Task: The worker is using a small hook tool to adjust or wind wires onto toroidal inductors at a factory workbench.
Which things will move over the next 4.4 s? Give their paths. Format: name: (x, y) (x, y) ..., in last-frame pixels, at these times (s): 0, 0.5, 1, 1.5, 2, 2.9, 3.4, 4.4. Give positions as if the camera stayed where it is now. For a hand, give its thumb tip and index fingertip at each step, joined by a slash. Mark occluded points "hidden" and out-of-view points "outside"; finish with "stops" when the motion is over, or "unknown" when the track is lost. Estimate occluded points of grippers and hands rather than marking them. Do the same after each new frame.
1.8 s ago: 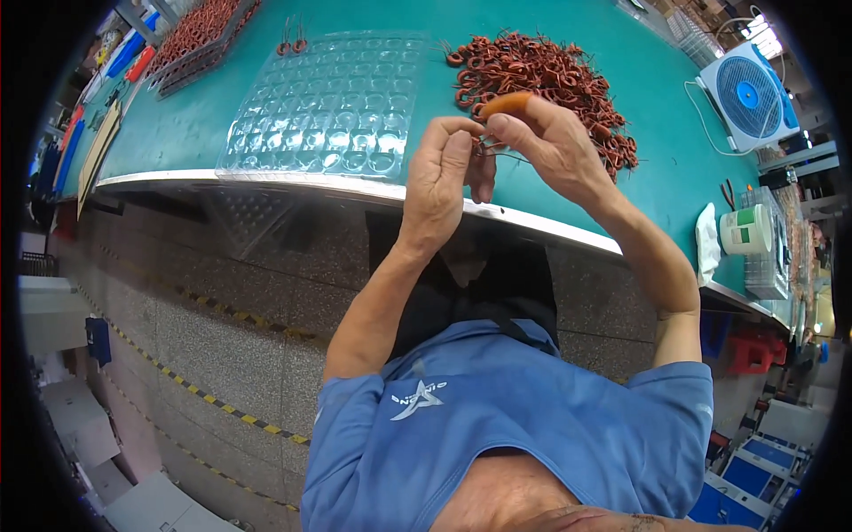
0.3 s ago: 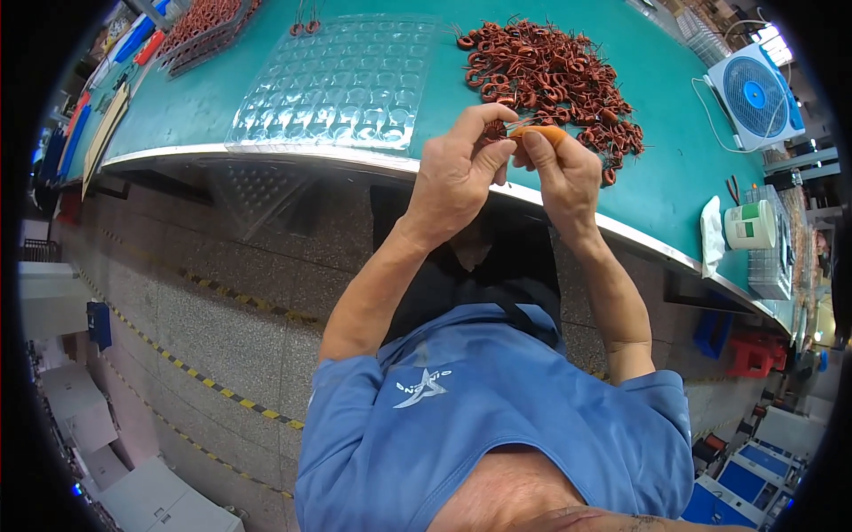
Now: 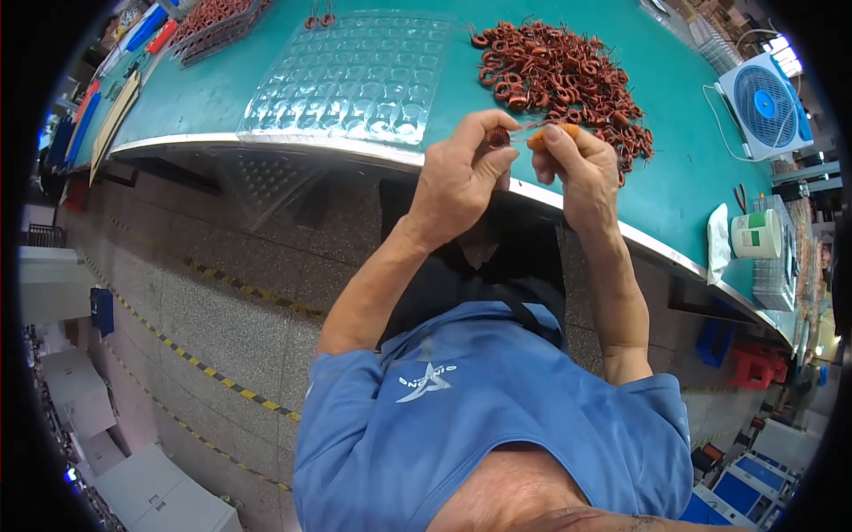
copper-wound toroidal inductor: (498, 137) (492, 151) (488, 145) (499, 154) (490, 152) (375, 29) (348, 20) (342, 16)
left hand: (512, 147)/(509, 124) (511, 157)/(513, 153) (502, 145)/(505, 140) (510, 182)/(501, 153) (505, 149)/(513, 142) (409, 85)/(384, 59) (421, 106)/(408, 86) (418, 98)/(411, 82)
right hand: (552, 126)/(534, 135) (532, 139)/(521, 143) (537, 143)/(529, 150) (522, 156)/(524, 165) (518, 149)/(515, 158) (397, 4)/(401, 8) (349, 1)/outside (502, 99)/(497, 91)

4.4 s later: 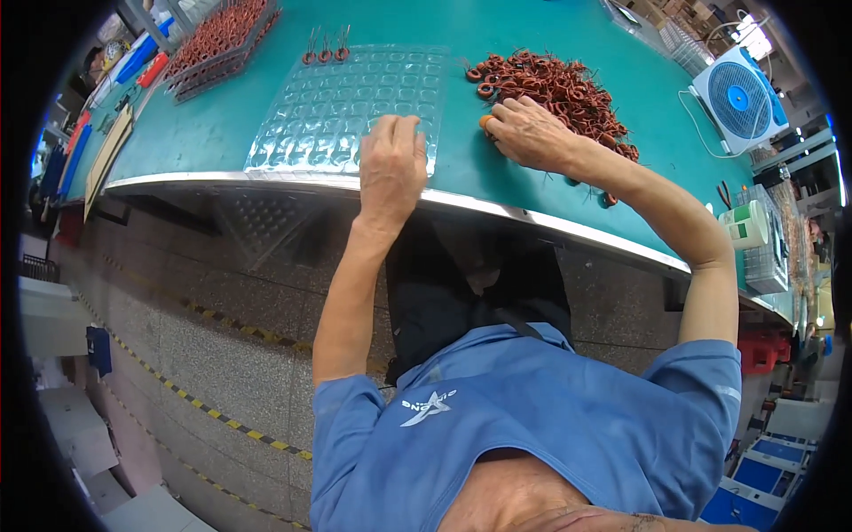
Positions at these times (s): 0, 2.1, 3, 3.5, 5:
copper-wound toroidal inductor: hidden (503, 164) (505, 177) (504, 171) (487, 192)
left hand: (425, 135)/(418, 120) (512, 172)/(507, 146) (528, 177)/(528, 173) (522, 182)/(520, 159) (505, 194)/(498, 180)
right hand: (501, 131)/(495, 124) (533, 187)/(548, 184) (560, 155)/(545, 160) (555, 173)/(527, 169) (550, 193)/(533, 194)

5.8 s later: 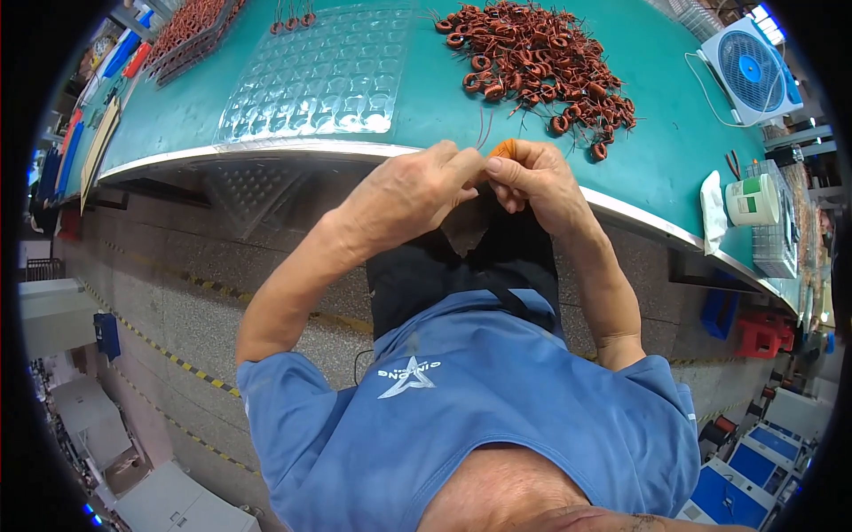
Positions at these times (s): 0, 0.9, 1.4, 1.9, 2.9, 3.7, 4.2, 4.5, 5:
copper-wound toroidal inductor: hidden (466, 161) (448, 160) (460, 171) outside (326, 15) stops
left hand: (462, 197)/(475, 170) (476, 171)/(475, 149) (461, 157)/(470, 146) (470, 169)/(487, 170) (410, 101)/(404, 88) (411, 98)/(408, 89) (402, 89)/(400, 85) (395, 89)/(395, 82) (488, 112)/(481, 88)
right hand: (490, 160)/(486, 176) (500, 142)/(493, 160) (485, 143)/(481, 158) (505, 124)/(488, 146) outside outside (475, 94)/(455, 73) (467, 75)/(454, 61) (493, 68)/(490, 51)

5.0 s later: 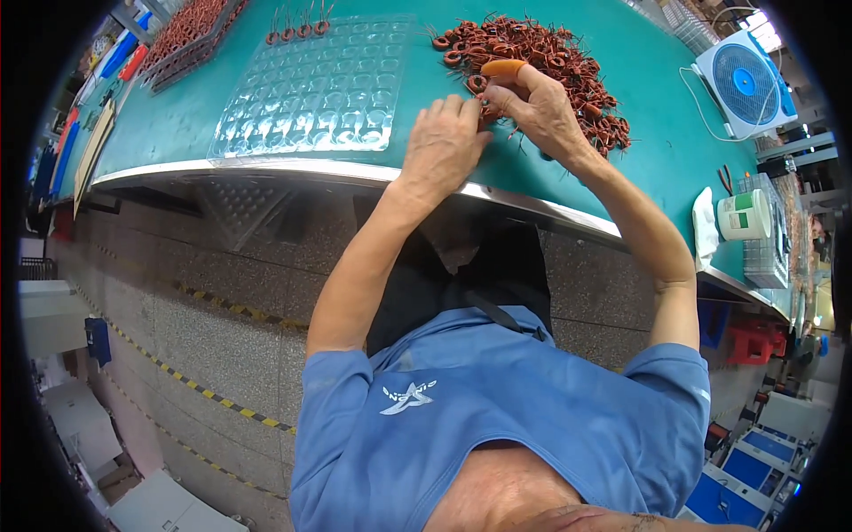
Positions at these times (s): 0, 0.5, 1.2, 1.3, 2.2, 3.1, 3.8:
copper-wound toroidal inductor: (487, 109) (444, 100) (460, 143) (456, 142) (465, 151) (463, 158) (463, 165)
left hand: (483, 133)/(477, 109) (466, 105)/(458, 89) (487, 155)/(472, 130) (481, 149)/(469, 131) (487, 157)/(480, 144) (486, 166)/(474, 153) (485, 172)/(476, 160)
right hand: (490, 90)/(488, 72) (518, 98)/(512, 88) (494, 121)/(484, 120) (491, 122)/(482, 121) (500, 123)/(489, 127) (495, 125)/(485, 134) (489, 133)/(483, 139)

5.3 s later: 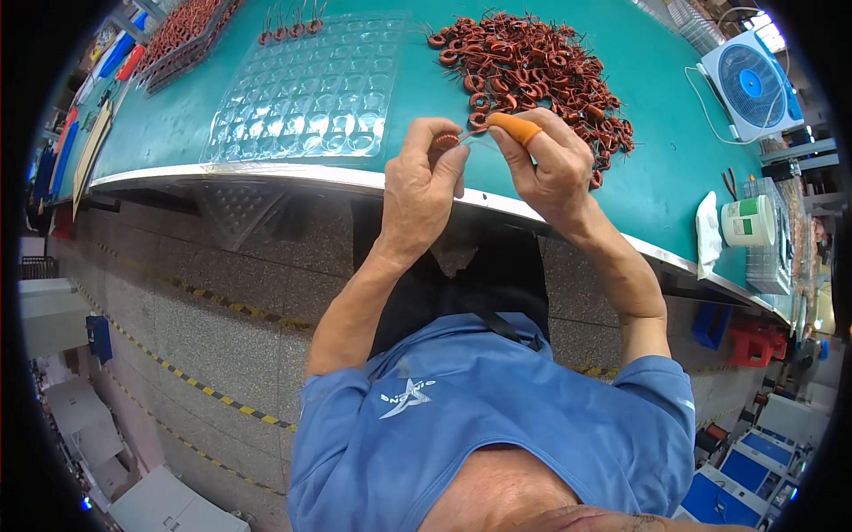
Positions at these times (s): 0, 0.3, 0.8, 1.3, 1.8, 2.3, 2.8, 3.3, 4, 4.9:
copper-wound toroidal inductor: (446, 141) (454, 137) (442, 148) (419, 135) (428, 145) (450, 139) (454, 170) (446, 170) (429, 155) (441, 157)
left hand: (468, 150)/(461, 136) (469, 144)/(467, 129) (460, 146)/(466, 145) (436, 132)/(443, 128) (447, 151)/(448, 133) (471, 155)/(470, 138) (469, 178)/(487, 168) (437, 158)/(471, 170) (436, 149)/(459, 152) (452, 150)/(465, 161)
right hand: (493, 133)/(500, 117) (494, 157)/(500, 146) (520, 123)/(507, 125) (489, 114)/(486, 110) (474, 130)/(464, 130) (518, 113)/(495, 126) (511, 125)/(502, 103) (499, 120)/(499, 124) (495, 132)/(497, 105) (502, 115)/(489, 120)

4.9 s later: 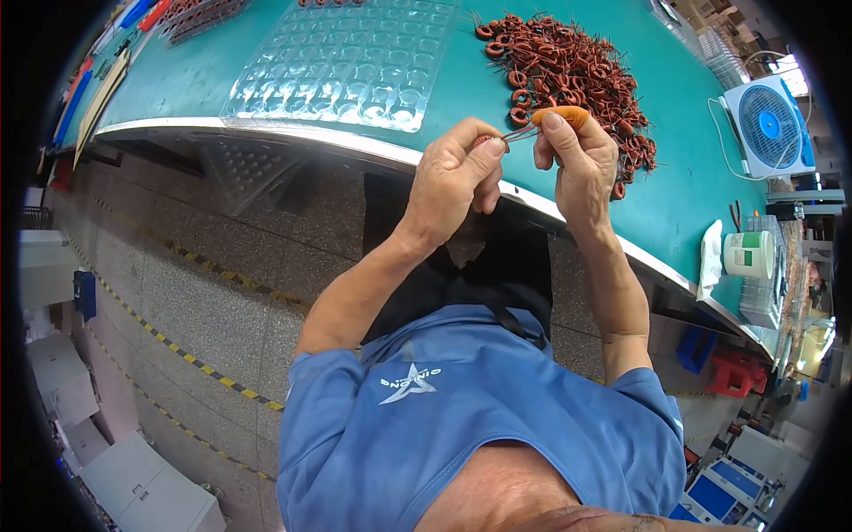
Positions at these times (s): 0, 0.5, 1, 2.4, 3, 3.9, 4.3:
copper-wound toroidal inductor: (483, 144) (470, 133) (490, 141) (501, 157) (494, 153) (443, 124) (435, 65)
left hand: (498, 139)/(506, 152) (485, 131)/(484, 134) (501, 156)/(497, 126) (519, 177)/(497, 149) (504, 161)/(494, 142) (455, 122)/(451, 119) (439, 100)/(422, 77)
right hand: (550, 114)/(534, 116) (553, 118)/(530, 129) (522, 128)/(515, 142) (523, 150)/(528, 157) (528, 129)/(526, 142) (468, 101)/(472, 105) (443, 39)/(445, 33)

